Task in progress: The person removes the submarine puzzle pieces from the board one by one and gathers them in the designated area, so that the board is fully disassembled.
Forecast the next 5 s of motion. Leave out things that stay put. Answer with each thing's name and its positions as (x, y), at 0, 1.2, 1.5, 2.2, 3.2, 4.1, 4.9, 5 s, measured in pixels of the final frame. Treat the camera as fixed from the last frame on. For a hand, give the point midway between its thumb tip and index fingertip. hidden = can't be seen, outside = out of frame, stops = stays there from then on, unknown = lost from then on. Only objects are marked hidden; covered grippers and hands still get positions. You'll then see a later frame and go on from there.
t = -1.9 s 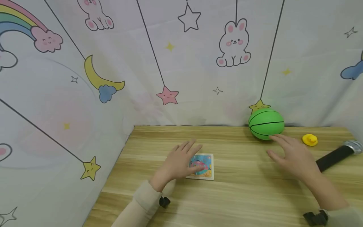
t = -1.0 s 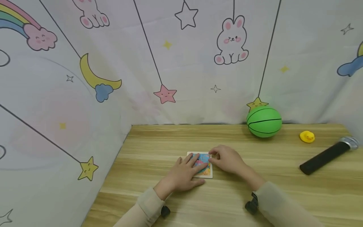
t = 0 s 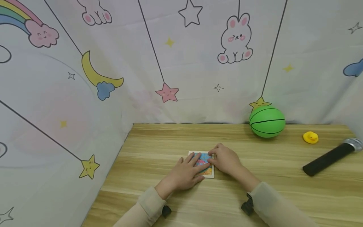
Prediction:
light blue corner puzzle piece: (208, 156) (208, 156) (208, 156) (208, 156) (208, 156) (211, 156) (247, 158) (249, 157)
right hand: (204, 157) (205, 157) (206, 157) (205, 157) (204, 157) (209, 151) (242, 153) (245, 153)

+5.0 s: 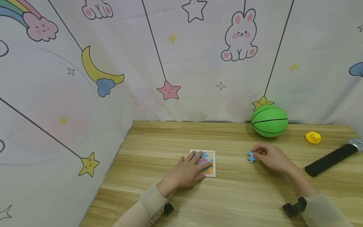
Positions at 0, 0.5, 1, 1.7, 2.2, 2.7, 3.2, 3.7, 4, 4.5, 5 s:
blue edge puzzle piece with periscope: (204, 155) (204, 155) (204, 155) (204, 155) (204, 155) (204, 155) (204, 155) (202, 155) (207, 154) (227, 155) (241, 154)
right hand: (247, 152) (250, 154) (248, 153) (232, 153) (213, 156) (204, 157) (203, 156) (203, 155) (209, 153) (227, 153) (240, 152)

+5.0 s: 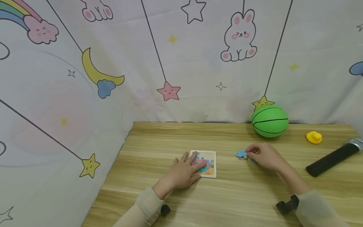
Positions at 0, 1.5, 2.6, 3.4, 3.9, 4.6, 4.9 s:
blue and purple corner puzzle piece: (196, 156) (196, 156) (196, 156) (195, 155) (202, 154) (222, 155) (227, 155)
right hand: (241, 153) (227, 155) (196, 157) (196, 157) (202, 154) (222, 155) (227, 156)

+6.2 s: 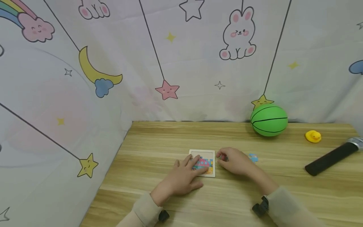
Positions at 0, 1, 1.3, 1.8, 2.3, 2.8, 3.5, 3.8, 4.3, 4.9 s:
blue and pink edge puzzle piece: (209, 163) (209, 163) (208, 162) (210, 162) (235, 162) (254, 168) stops
right hand: (214, 158) (207, 162) (208, 160) (211, 158) (234, 159) (251, 164) (252, 163) (250, 163) (244, 162) (212, 161)

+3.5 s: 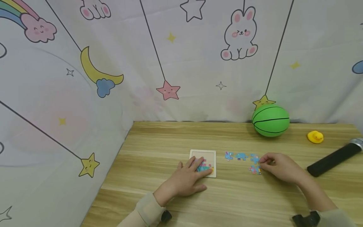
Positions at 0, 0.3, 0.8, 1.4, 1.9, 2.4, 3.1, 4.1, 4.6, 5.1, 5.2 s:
pink submarine body puzzle piece: (204, 163) (204, 163) (204, 163) (204, 163) (204, 163) (204, 163) (201, 162) (229, 164) (240, 167) stops
right hand: (254, 163) (252, 164) (245, 162) (213, 161) (201, 159) (199, 159) (201, 156) (227, 158) (237, 161) stops

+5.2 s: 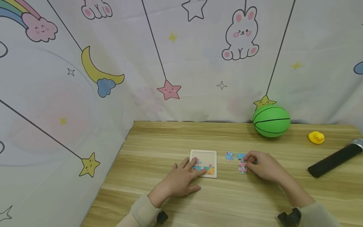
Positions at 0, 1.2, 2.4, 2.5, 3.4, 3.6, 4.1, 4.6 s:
pink and blue submarine tail puzzle piece: (197, 163) (197, 163) (197, 163) (195, 162) (205, 159) (212, 160) (228, 163) (229, 165)
right hand: (240, 162) (216, 159) (195, 160) (195, 160) (204, 156) (212, 156) (227, 160) (228, 163)

